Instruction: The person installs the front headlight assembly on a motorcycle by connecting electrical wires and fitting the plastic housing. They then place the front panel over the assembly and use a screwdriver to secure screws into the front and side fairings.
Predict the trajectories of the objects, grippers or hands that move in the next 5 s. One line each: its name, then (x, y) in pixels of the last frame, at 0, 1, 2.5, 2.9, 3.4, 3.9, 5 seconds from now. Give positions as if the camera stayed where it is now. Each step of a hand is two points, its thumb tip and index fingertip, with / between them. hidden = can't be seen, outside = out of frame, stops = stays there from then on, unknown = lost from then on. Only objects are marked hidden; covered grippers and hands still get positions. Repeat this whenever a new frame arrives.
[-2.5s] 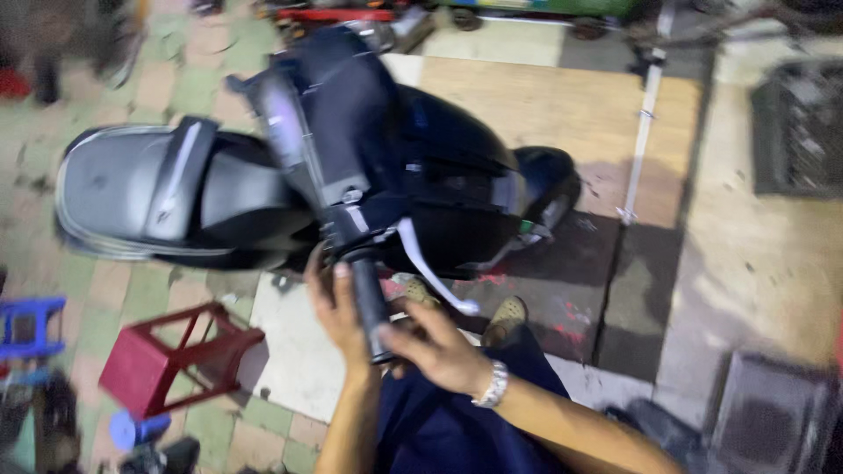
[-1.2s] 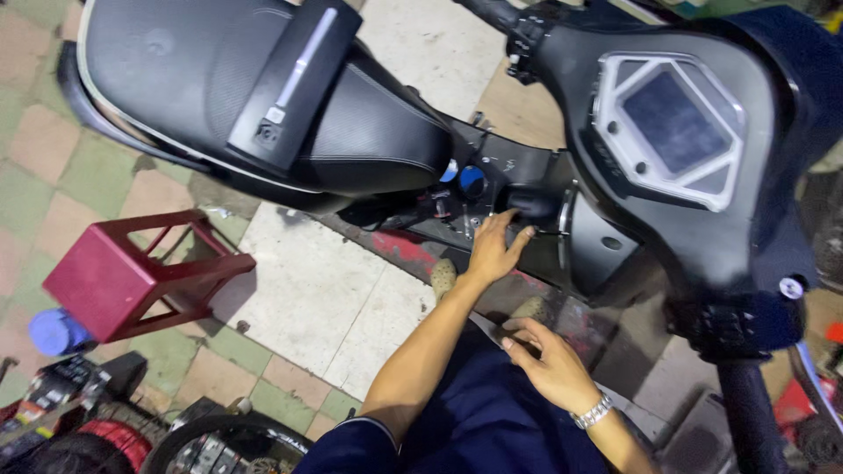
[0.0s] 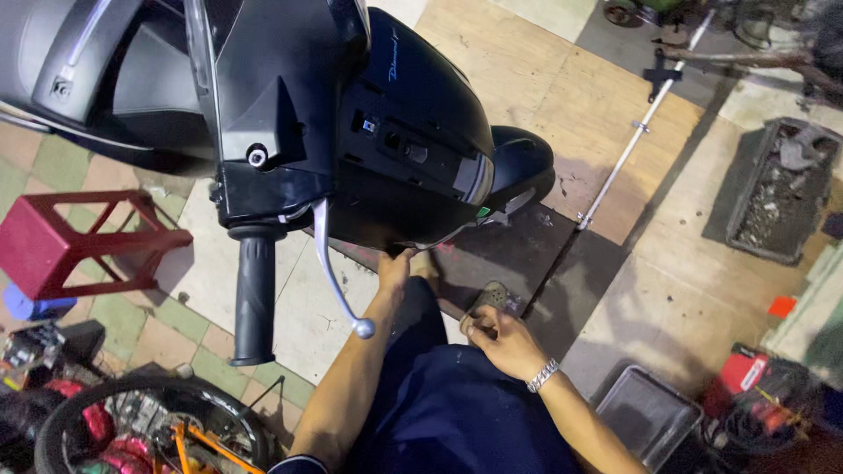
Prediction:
black front fairing panel: (408, 151) (398, 124) (417, 144) (417, 145) (417, 145) (418, 150) (425, 145)
left hand: (416, 240)/(402, 230) (409, 228)/(389, 238) (447, 220)/(449, 220) (447, 217)/(450, 220) (449, 221)/(452, 226) (445, 221)/(445, 226) (425, 242)/(431, 240)
right hand: (468, 329)/(472, 316) (383, 150)/(373, 138) (394, 146)/(379, 137) (396, 145)/(384, 132) (391, 132)/(400, 132) (390, 129)/(387, 126) (421, 145)/(423, 124)

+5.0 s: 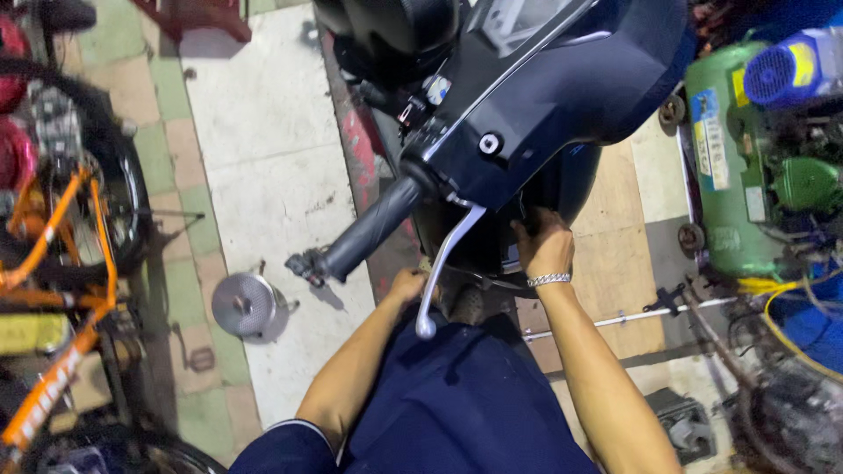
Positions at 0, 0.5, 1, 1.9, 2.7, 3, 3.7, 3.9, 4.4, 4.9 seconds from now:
black front fairing panel: (514, 217) (486, 269) (510, 277) (531, 307) (549, 339) (509, 306) (485, 225) (478, 223) (439, 220) (430, 216)
left hand: (435, 269)/(438, 270) (405, 241)/(417, 246) (407, 197)/(435, 193) (410, 207)/(434, 208) (433, 232)/(448, 237) (426, 240)/(421, 210) (432, 214)/(430, 204) (430, 226)/(426, 201) (437, 237)/(430, 221) (424, 221)/(418, 207)
right hand: (517, 223)/(534, 212) (431, 300)/(438, 287) (440, 283)/(450, 281) (445, 288)/(453, 283) (470, 286)/(479, 281) (458, 250)/(466, 243) (440, 228)/(453, 209) (447, 222)/(452, 207) (432, 215)/(438, 207) (437, 216)/(440, 209)

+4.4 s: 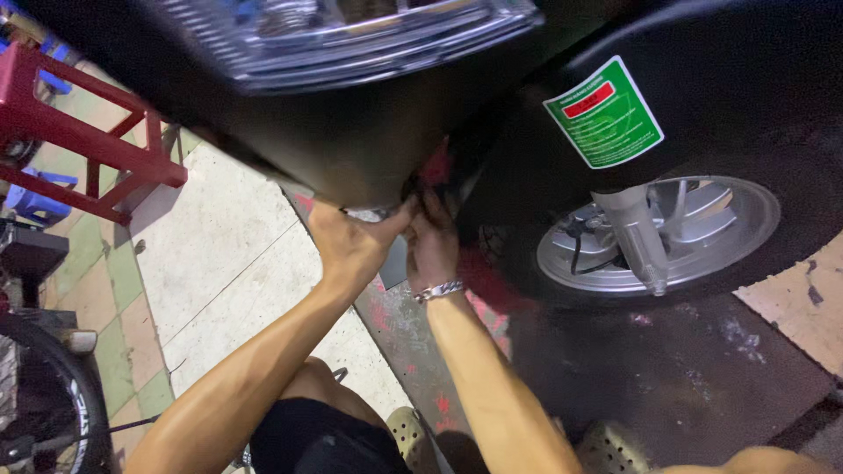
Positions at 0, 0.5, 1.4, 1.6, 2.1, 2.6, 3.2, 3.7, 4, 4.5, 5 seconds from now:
black front fairing panel: (342, 105) (321, 116) (485, 170) (497, 179) (507, 181) (493, 166) (513, 149) outside outside outside outside
left hand: (415, 199)/(381, 177) (389, 199)/(355, 173) (378, 185)/(363, 154) (382, 194)/(365, 162) (373, 193)/(359, 176) (379, 188)/(362, 171) (394, 185)/(378, 143) (374, 186)/(366, 157) (362, 205)/(362, 182) (379, 209)/(376, 193) (352, 163)/(362, 161)
right hand: (413, 193)/(418, 177) (420, 186)/(424, 179) (420, 158)/(503, 123) (441, 169)/(541, 136) (459, 165)/(568, 145) (425, 167)/(526, 123) (429, 153)/(506, 121) (359, 162)/(410, 137) (376, 282)/(414, 250) (501, 400)/(529, 387) outside/(544, 453)

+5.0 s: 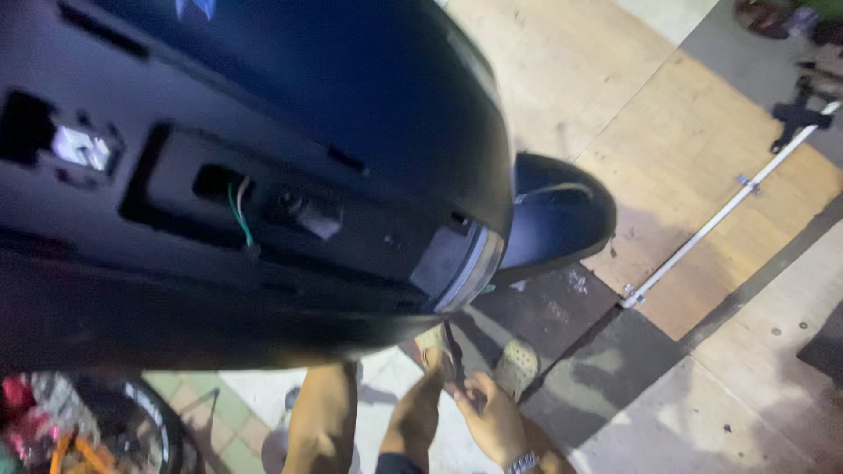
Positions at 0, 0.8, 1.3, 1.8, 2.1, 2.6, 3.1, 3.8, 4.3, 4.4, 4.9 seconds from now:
black front fairing panel: (237, 191) (463, 285) (472, 273) (483, 300) (484, 302) (497, 297) (440, 225) (444, 266) (460, 297) (457, 299) (472, 294)
left hand: (347, 254)/(350, 246) (348, 259)/(356, 247) (382, 245)/(386, 231) (379, 252)/(382, 242) (370, 251)/(372, 242) (360, 246)/(378, 234) (349, 259)/(378, 234) (346, 260)/(361, 241) (346, 246)/(367, 233) (341, 249)/(365, 234) (354, 245)/(383, 233)
right hand: (452, 391)/(467, 374) (411, 274)/(394, 269) (422, 228)/(409, 226) (434, 227)/(422, 226) (441, 230)/(428, 230) (403, 228)/(387, 227) (428, 287)/(418, 277) (374, 272)/(388, 260) (401, 265)/(411, 259) (402, 265)/(413, 260) (416, 262)/(434, 259)

